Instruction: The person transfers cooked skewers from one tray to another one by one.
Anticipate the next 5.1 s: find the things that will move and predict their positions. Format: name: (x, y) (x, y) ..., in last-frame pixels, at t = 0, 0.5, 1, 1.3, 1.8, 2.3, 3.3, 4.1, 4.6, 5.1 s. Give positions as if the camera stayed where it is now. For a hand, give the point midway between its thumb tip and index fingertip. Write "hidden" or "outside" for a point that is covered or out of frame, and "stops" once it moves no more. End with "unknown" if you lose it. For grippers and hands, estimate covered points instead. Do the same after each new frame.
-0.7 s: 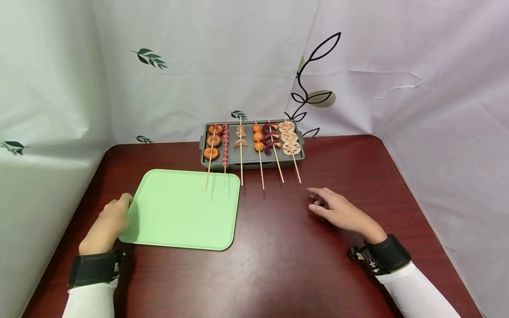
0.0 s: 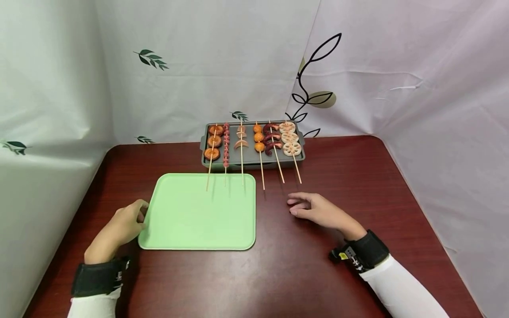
light green tray: (200, 210) (211, 211) (222, 212) (226, 212) (237, 212) (248, 210) (255, 209) stops
left hand: (144, 219) (158, 221) (169, 222) (174, 221) (183, 219) (194, 218) (203, 216) (205, 217) (204, 208) (202, 175)
right hand: (292, 205) (284, 208) (279, 205) (281, 205) (290, 203) (301, 202) (308, 205) stops

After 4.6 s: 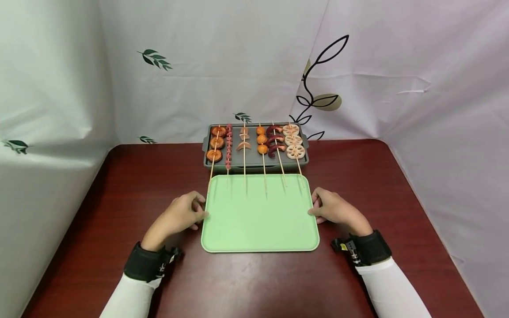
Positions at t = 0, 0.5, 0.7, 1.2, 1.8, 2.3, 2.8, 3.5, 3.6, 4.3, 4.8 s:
brown mushroom skewer: (215, 152) (215, 152) (215, 152) (215, 152) (214, 151) (211, 154) (211, 167) (212, 192) (212, 196) (216, 209) (216, 213)
left hand: (206, 210) (204, 176) (208, 174) (211, 175) (212, 174) (210, 183) (210, 201) (211, 231) (212, 234) (215, 248) (213, 250)

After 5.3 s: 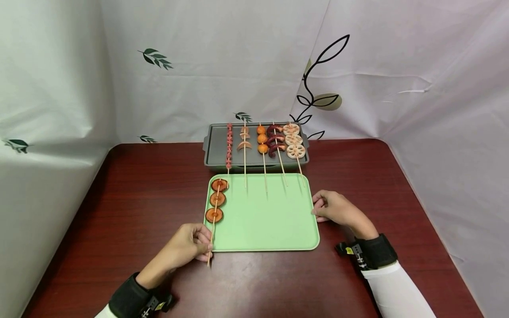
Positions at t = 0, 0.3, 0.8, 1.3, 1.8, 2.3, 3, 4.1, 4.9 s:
red meat skewer: (230, 153) (230, 153) (230, 153) (230, 153) (230, 153) (230, 153) (230, 153) (226, 157) (226, 179)
left hand: (212, 247) (211, 246) (210, 243) (202, 210) (211, 182) (224, 179) (228, 177) (224, 195) (222, 225)

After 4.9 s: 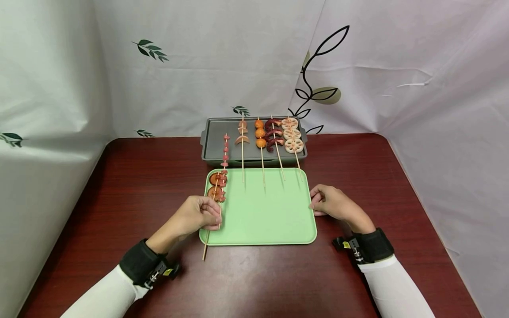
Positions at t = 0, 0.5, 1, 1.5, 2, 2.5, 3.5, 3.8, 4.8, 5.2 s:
red meat skewer: (224, 174) (224, 189) (229, 202) (228, 206) stops
left hand: (220, 221) (218, 235) (222, 248) (222, 251) (221, 248) (220, 247) (210, 201) (214, 183) (242, 169) (245, 170)

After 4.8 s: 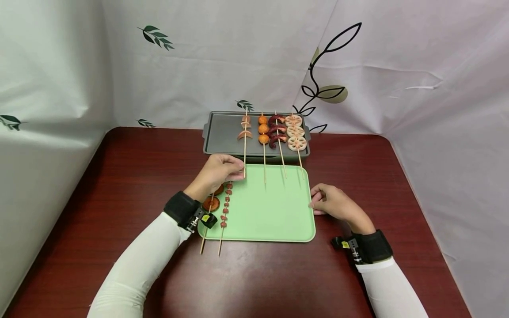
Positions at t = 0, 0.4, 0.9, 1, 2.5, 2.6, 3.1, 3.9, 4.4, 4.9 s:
pale shrimp skewer: (245, 137) (246, 136) (245, 136) (246, 137) (247, 187) (247, 190) (242, 199) stops
left hand: (243, 165) (246, 166) (247, 169) (246, 171) (240, 235) (240, 238) stops

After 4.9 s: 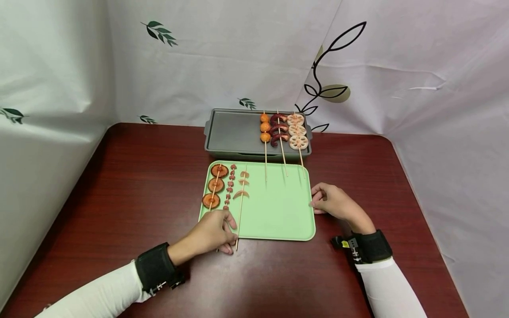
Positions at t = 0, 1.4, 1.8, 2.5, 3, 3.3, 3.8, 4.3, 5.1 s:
left hand: (237, 237) (198, 178) (202, 185) (204, 190) stops
right hand: (313, 200) (313, 200) (313, 200) (313, 200) (315, 198) (324, 187) (319, 173) (287, 174) (268, 172)

